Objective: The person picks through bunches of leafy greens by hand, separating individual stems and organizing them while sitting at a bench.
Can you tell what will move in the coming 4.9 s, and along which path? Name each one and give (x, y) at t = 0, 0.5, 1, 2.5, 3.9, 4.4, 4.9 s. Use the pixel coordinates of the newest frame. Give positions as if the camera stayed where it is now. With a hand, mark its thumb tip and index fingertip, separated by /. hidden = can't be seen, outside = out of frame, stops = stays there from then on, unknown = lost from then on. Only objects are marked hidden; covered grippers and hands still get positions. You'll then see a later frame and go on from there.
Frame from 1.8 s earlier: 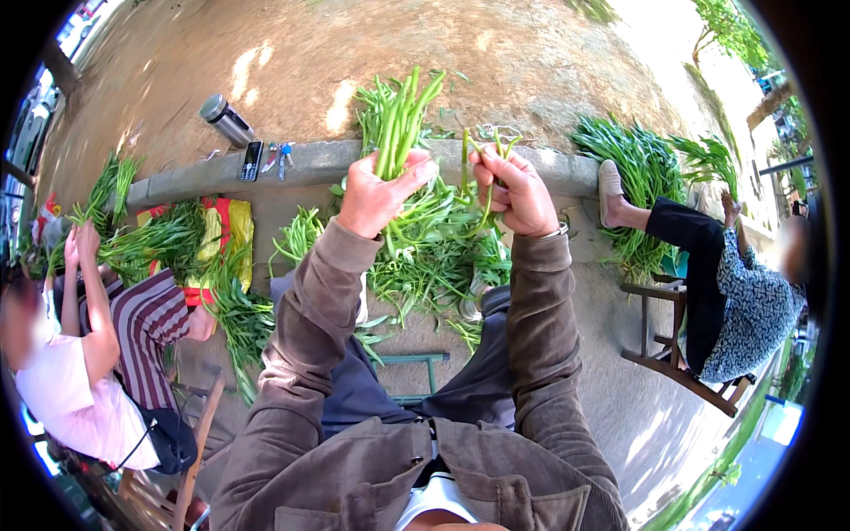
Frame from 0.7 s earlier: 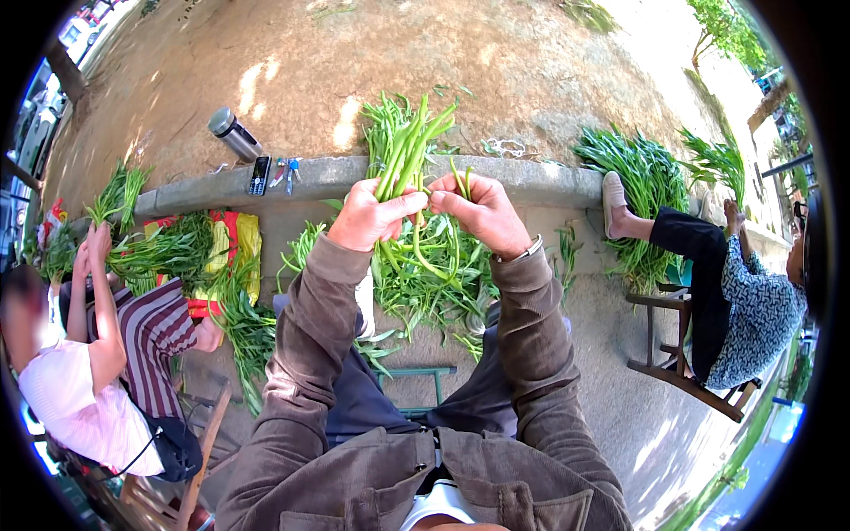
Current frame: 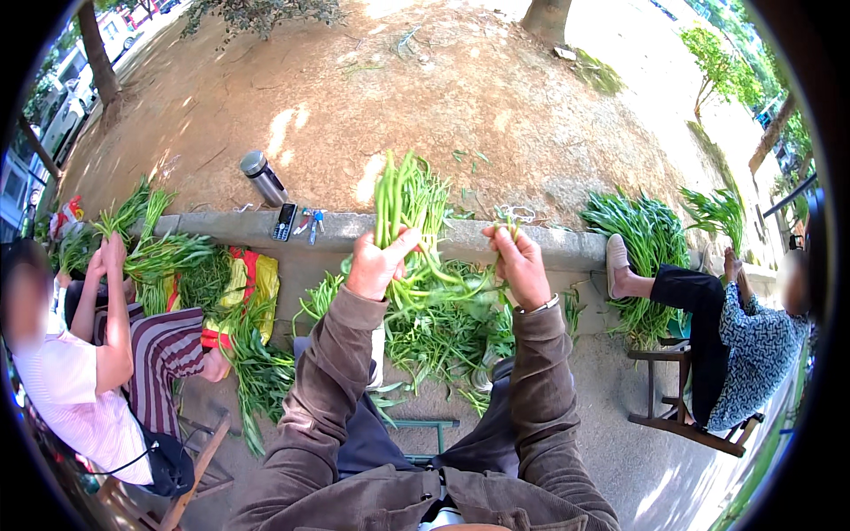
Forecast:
bunch of water spinach stems: (388, 228) (366, 216) (432, 246) (428, 244) (405, 234) (426, 245) (428, 252)
bunch of long leafy green stems: (506, 239) (571, 245) (482, 267) (468, 264) (520, 256) (471, 281) (514, 251)
left hand: (411, 233)/(411, 234) (398, 227)/(394, 226) (454, 272)/(452, 273) (448, 265)/(444, 264) (433, 257)/(430, 253) (448, 274)/(446, 268) (447, 271)/(450, 276)
right hand: (501, 232)/(487, 234) (565, 226)/(555, 231) (474, 266)/(466, 245) (457, 265)/(455, 255) (492, 253)/(486, 257) (448, 288)/(448, 256) (484, 247)/(483, 238)

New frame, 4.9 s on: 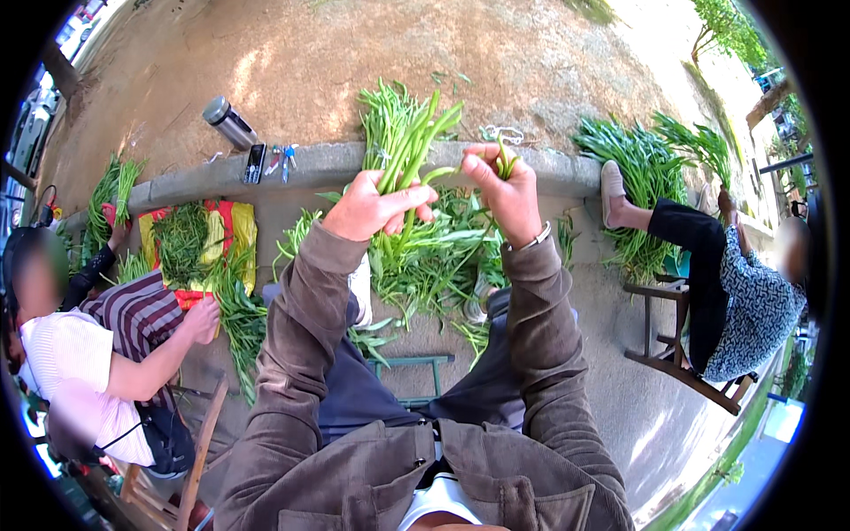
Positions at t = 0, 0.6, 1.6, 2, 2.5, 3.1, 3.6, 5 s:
bunch of water spinach stems: (402, 170) (374, 159) (422, 160) (380, 141) (342, 142) (459, 192) (482, 207) (407, 146)
bunch of long leafy green stems: (503, 166) (491, 181) (489, 155) (491, 154) (545, 163) (514, 169) (520, 178) (460, 170)
left hand: (425, 190)/(429, 196) (405, 168)/(407, 168) (445, 176)/(448, 177) (401, 143)/(414, 156) (370, 141)/(373, 152) (477, 219)/(476, 212) (479, 223)/(473, 216) (420, 144)/(420, 152)
right hand: (467, 161)/(466, 152) (502, 141)/(479, 151) (457, 142)/(452, 144) (494, 129)/(479, 133) (556, 132)/(539, 130) (518, 137)/(504, 138) (515, 141)/(502, 142) (445, 133)/(448, 150)

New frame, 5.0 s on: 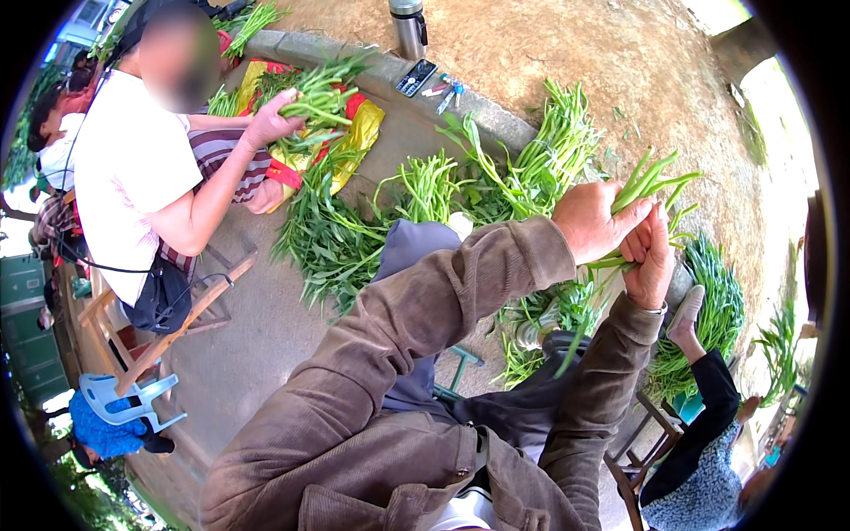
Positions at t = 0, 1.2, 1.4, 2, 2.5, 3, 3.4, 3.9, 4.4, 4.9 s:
bunch of water spinach stems: (627, 195) (638, 211) (630, 190) (587, 157) (604, 161) (603, 215) (617, 208) (568, 131) (590, 181) (627, 201)
bunch of long leafy green stems: (647, 246) (659, 254) (658, 258) (664, 269) (642, 263) (645, 287) (649, 285) (640, 293) (669, 288) (658, 266)
left hand: (643, 207)/(629, 206) (646, 219)/(642, 225) (636, 202)/(631, 212) (590, 160)/(577, 156) (624, 183)/(620, 188) (610, 244)/(604, 242) (625, 230)/(625, 218) (589, 152)/(586, 156) (607, 213)/(606, 204) (626, 183)/(622, 224)
right hand: (657, 207)/(649, 222) (681, 227)/(668, 224) (694, 233)/(682, 225) (677, 248)/(670, 248) (642, 240)/(629, 238) (633, 272)/(621, 280) (641, 266)/(629, 274) (643, 271)/(628, 275) (686, 258)/(675, 260) (659, 236)/(647, 235)

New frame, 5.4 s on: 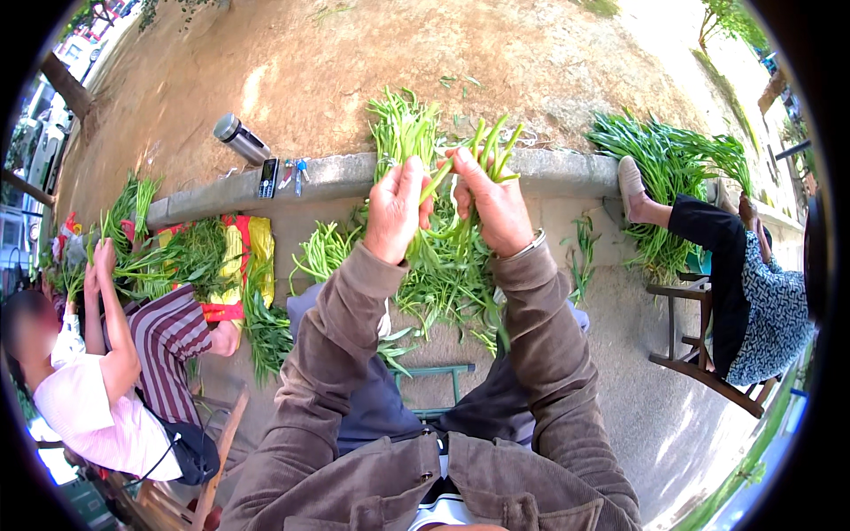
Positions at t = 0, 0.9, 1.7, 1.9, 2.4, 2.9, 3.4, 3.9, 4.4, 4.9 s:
bunch of water spinach stems: (405, 170) (390, 160) (428, 159) (418, 156) (398, 162) (430, 202) (440, 219) (453, 220) (431, 211) (380, 189)
bunch of long leafy green stems: (482, 175) (516, 187) (494, 169) (498, 176) (499, 181) (507, 183) (521, 186) (527, 181) stops
left hand: (410, 159)/(427, 182) (377, 158)/(401, 170) (436, 167)/(451, 175) (410, 156)/(435, 167) (398, 164)/(418, 176) (453, 209)/(459, 218) (472, 239)/(470, 239) (481, 242)/(464, 237) (462, 221)/(454, 219) (421, 193)/(416, 187)
right hand: (464, 155)/(451, 162) (523, 147)/(503, 151) (470, 153)/(468, 160) (483, 147)/(476, 151) (490, 145)/(482, 151) (510, 134)/(502, 141) (537, 132)/(532, 139) (544, 132)/(534, 137) (549, 134)/(541, 141) (555, 136)/(545, 142)

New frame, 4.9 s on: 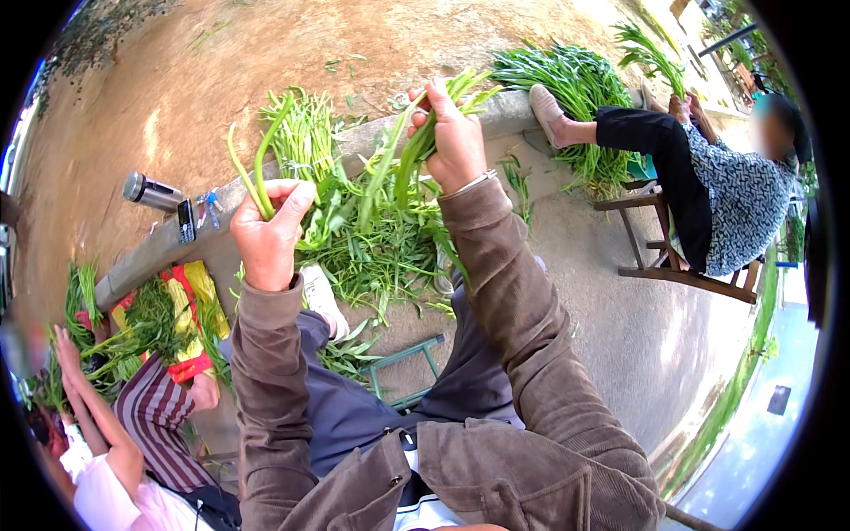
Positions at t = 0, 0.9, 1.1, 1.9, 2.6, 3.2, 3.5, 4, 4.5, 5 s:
bunch of water spinach stems: (263, 199) (308, 172) (268, 198) (327, 178) hidden hidden hidden hidden hidden hidden
bunch of long leafy green stems: (425, 135) (368, 162) (390, 150) (365, 167) (368, 181) (384, 182) (380, 190) (366, 179) (419, 164) (431, 156)
left hand: (305, 189)/(298, 184) (317, 173)/(340, 171) (263, 168)/(297, 159) (338, 182)/(343, 195) (318, 183)/(320, 172) (327, 195)/(324, 196) (328, 202)/(331, 208) (307, 173)/(320, 185) (302, 185)/(310, 193) (341, 223)/(344, 216)
right hand: (436, 81)/(428, 91) (341, 132)/(337, 141) (376, 110)/(362, 123) (328, 160)/(330, 164) (339, 200)/(339, 202) (354, 193)/(353, 201) (357, 202)/(353, 209) (336, 184)/(337, 192) (389, 132)/(387, 142) (415, 99)/(402, 108)

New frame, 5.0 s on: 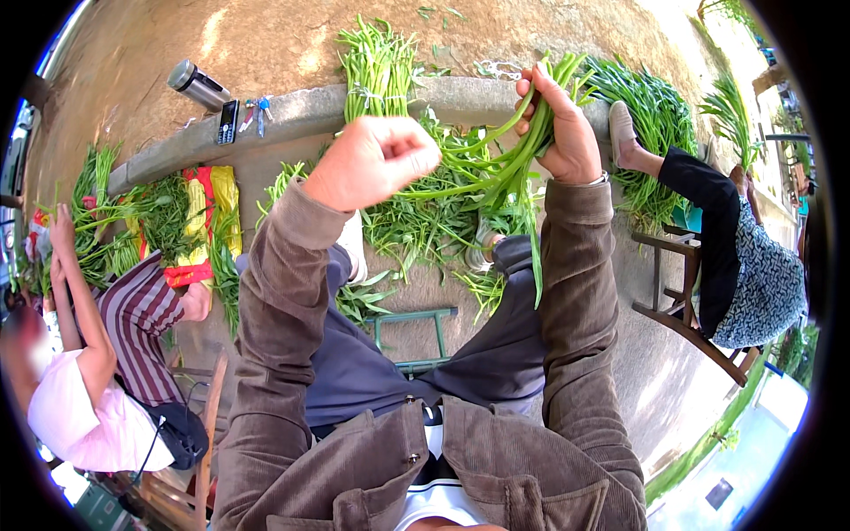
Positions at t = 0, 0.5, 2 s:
bunch of long leafy green stems: (538, 130) (482, 126) (385, 106)
left hand: (433, 163)/(436, 158) (465, 99)/(489, 107) (412, 101)/(429, 98)
right hand: (542, 71)/(524, 74) (501, 67)/(475, 76) (464, 87)/(448, 94)

